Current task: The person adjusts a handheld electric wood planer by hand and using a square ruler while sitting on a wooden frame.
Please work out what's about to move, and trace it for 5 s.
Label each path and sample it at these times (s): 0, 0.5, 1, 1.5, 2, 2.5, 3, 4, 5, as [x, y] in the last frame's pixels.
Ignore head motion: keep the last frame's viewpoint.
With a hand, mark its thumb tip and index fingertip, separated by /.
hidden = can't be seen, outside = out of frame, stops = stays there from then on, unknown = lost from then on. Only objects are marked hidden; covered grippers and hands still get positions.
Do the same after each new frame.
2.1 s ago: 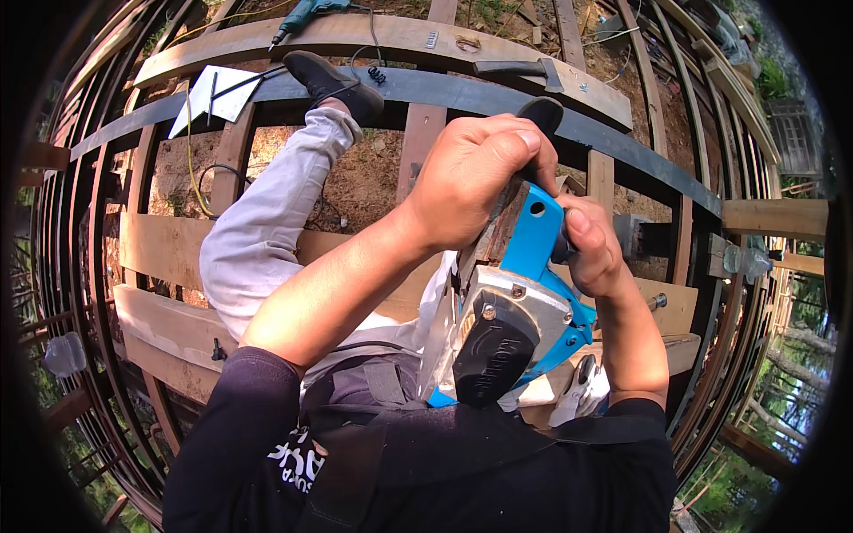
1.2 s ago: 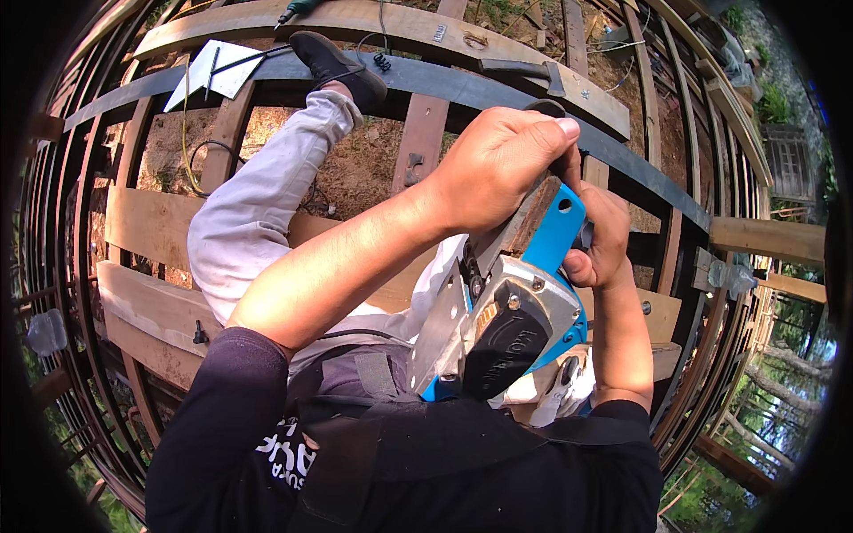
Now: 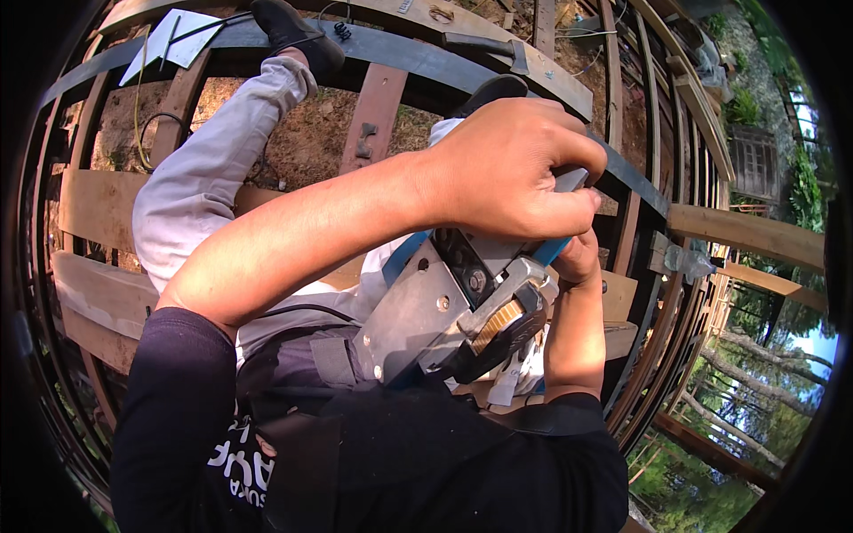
blue electric wood planer: [473, 286] [471, 283] [464, 277] [459, 276] stops
left hand: [577, 203]/[572, 178] [572, 190]/[560, 166] [601, 167]/[553, 161] [572, 168]/[537, 167] [572, 167]/[539, 165] [563, 161]/[537, 167] [575, 175]/[541, 146] [548, 200]/[552, 160] [540, 168]/[532, 154]
right hand: [561, 248]/[528, 191] [574, 220]/[526, 175] [566, 227]/[527, 160] [569, 204]/[508, 166] [563, 210]/[516, 158] [556, 217]/[511, 158] [564, 203]/[516, 159] [579, 206]/[510, 188] [565, 178]/[499, 172]

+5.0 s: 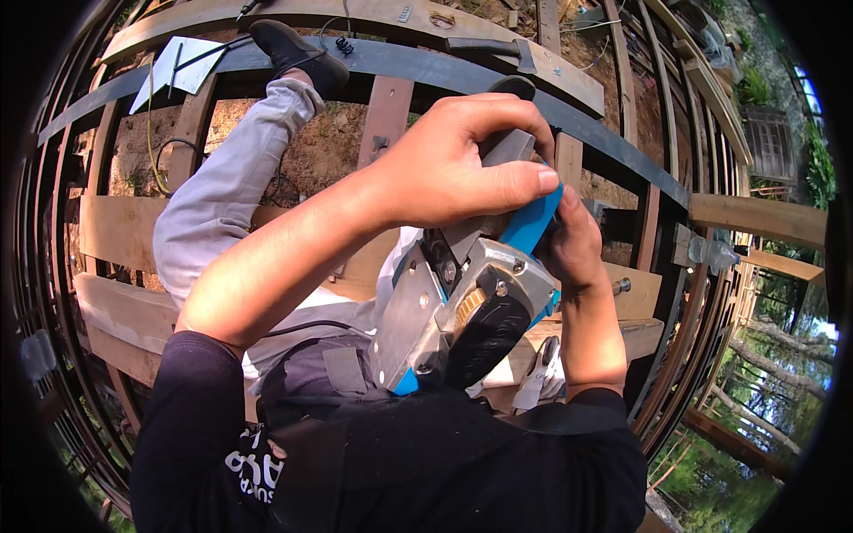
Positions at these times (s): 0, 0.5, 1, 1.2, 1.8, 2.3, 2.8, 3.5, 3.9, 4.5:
blue electric wood planer: [469, 286] [487, 277] [480, 283] [468, 279] [476, 234] [402, 168] [394, 175] [303, 203] [174, 220] [260, 236]
left hand: [541, 179]/[535, 163] [518, 120]/[523, 166] [536, 124]/[535, 163] [543, 106]/[538, 148] [487, 32]/[517, 71] [358, 77]/[399, 84] [357, 80]/[396, 85] [261, 87]/[314, 73] [127, 155]/[183, 105] [143, 163]/[186, 127]
right hand: [572, 185]/[507, 182] [532, 227]/[525, 199] [559, 202]/[513, 211] [558, 256]/[521, 222] [516, 248]/[482, 226] [432, 202]/[381, 205] [433, 200]/[385, 205] [402, 192]/[354, 193] [551, 234]/[560, 217] [543, 305]/[552, 288]

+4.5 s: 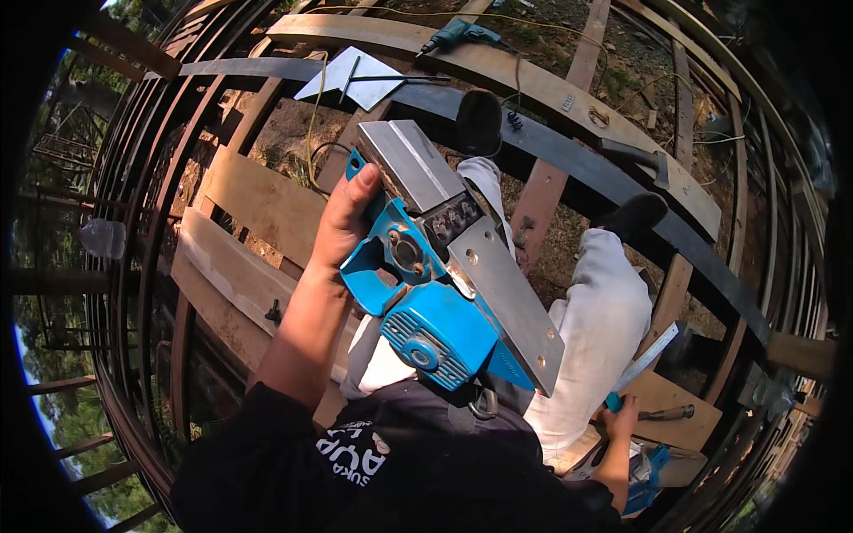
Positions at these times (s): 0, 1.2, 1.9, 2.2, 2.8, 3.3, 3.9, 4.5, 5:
blue electric wood planer: [443, 273] [443, 279] [434, 277] [434, 281] [426, 286] [430, 295] [424, 309] [432, 313] [428, 317]
steel square ruler with teal handle: [642, 365] [524, 229] [515, 225] [506, 226] [513, 193] [487, 211] [470, 221] [477, 213] [472, 210]
left hand: [362, 165]/[398, 151] [369, 182]/[394, 150] [358, 181]/[391, 160] [337, 184]/[386, 165] [308, 211]/[361, 188] [314, 231]/[356, 205] [303, 261]/[335, 237] [291, 245]/[328, 216] [297, 258]/[316, 192]
right hand: [612, 411]/[625, 398] [646, 303]/[650, 280] [623, 309]/[647, 272] [607, 306]/[627, 274] [620, 271]/[616, 247] [613, 242]/[602, 227] [598, 231]/[594, 205] [603, 236]/[595, 215] [603, 234]/[596, 214]

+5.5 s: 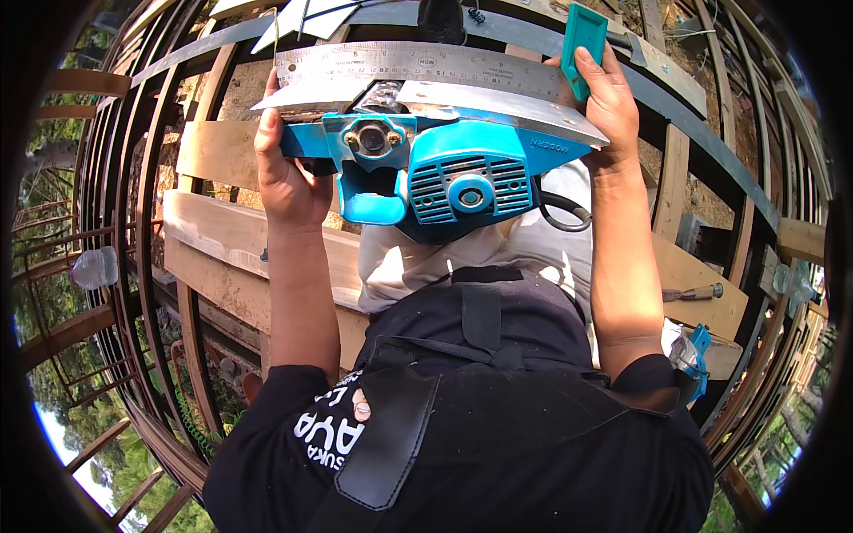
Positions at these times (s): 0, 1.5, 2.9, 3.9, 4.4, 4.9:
steel square ruler with teal handle: [446, 67] [449, 64] [473, 75] [474, 70] [476, 70] [467, 70]
left hand: [264, 118]/[278, 75] [252, 111]/[278, 96] [246, 119]/[278, 89] [320, 146]/[330, 117] [284, 134]/[325, 92] [298, 150]/[330, 112]
right hand: [585, 50]/[568, 39] [573, 42]/[565, 22] [631, 74]/[608, 55] [652, 108]/[636, 87] [651, 108]/[641, 78] [647, 103]/[635, 73]

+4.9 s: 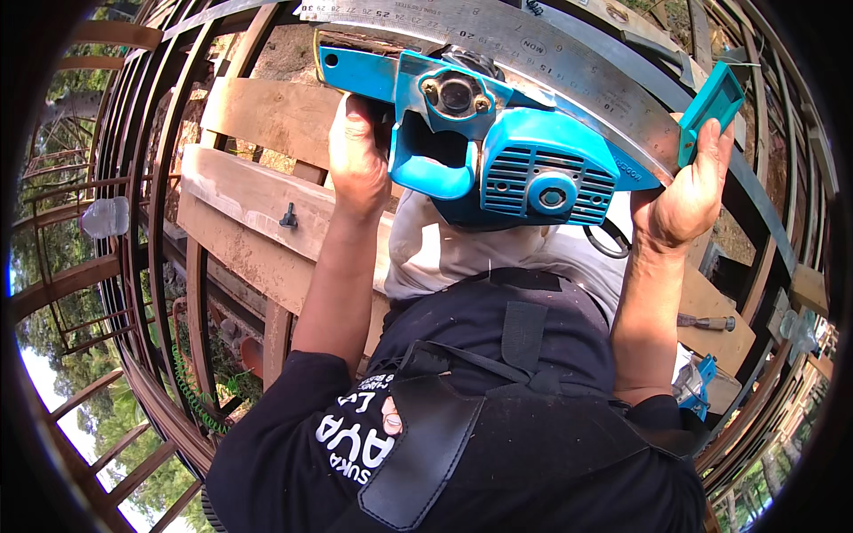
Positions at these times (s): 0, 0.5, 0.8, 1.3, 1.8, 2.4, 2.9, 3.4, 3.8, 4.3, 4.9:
blue electric wood planer: [486, 136] [489, 139] [486, 138] [483, 136] [481, 140] [472, 149] [482, 145] [506, 145] [503, 143] [511, 146] [501, 144]
steel square ruler with teal handle: [540, 56] [542, 56] [535, 55] [530, 54] [516, 50] [521, 72] [520, 64] [540, 51] [533, 41] [543, 43] [531, 42]
left hand: [348, 108]/[386, 73] [341, 101]/[379, 61] [343, 115]/[373, 67] [325, 105]/[373, 68] [367, 134]/[379, 90] [326, 136]/[356, 101] [345, 131]/[381, 88] [350, 104]/[398, 76] [348, 113]/[390, 82] [344, 104]/[408, 114] [399, 121]/[393, 100]
right hand: [716, 129]/[706, 97] [710, 128]/[704, 94] [709, 123]/[703, 86] [708, 112]/[698, 71] [707, 113]/[699, 76] [706, 119]/[706, 79] [701, 123]/[705, 91] stops

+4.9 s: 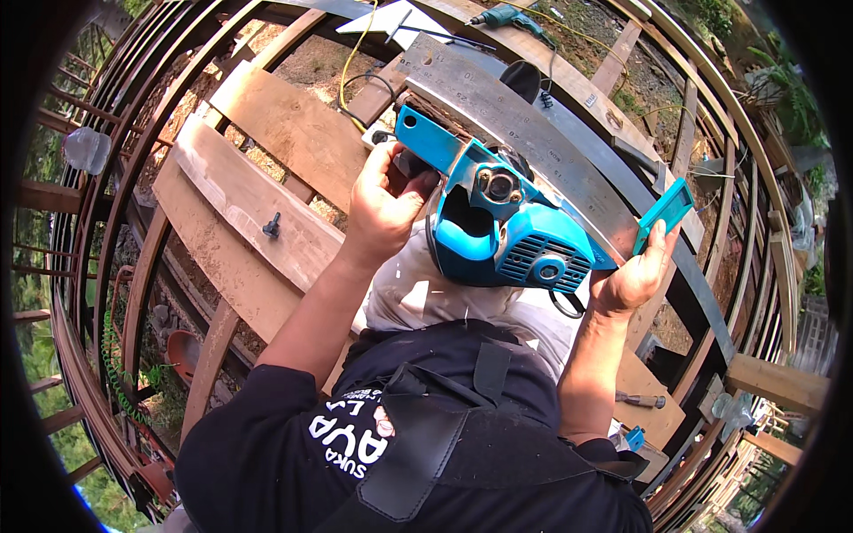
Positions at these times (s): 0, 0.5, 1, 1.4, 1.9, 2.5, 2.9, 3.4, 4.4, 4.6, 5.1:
blue electric wood planer: [504, 217] [499, 209] [494, 207] [493, 209] [495, 206] [487, 208] [481, 208] [480, 211] [481, 208] [484, 209] [487, 215]
steel square ruler with teal handle: [546, 140] [546, 139] [541, 141] [536, 147] [532, 144] [529, 146] [521, 145] [516, 147] [523, 145] [523, 141] [525, 152]
left hand: [430, 175]/[430, 155] [392, 159]/[425, 163] [399, 164]/[417, 151] [376, 142]/[422, 172] [370, 143]/[406, 165] [406, 173]/[409, 138] [355, 141]/[403, 144] [359, 148]/[389, 157] [363, 143]/[410, 145] [365, 147]/[402, 164] [366, 157]/[410, 156]
right hand: [663, 226]/[667, 202] [663, 219]/[671, 195] [663, 214]/[673, 188] [660, 213]/[670, 186] [661, 213]/[671, 186] [661, 210]/[671, 183] [660, 205]/[665, 179] [656, 211]/[666, 180] [653, 205]/[662, 174] [653, 210]/[663, 181] [653, 212]/[661, 185]

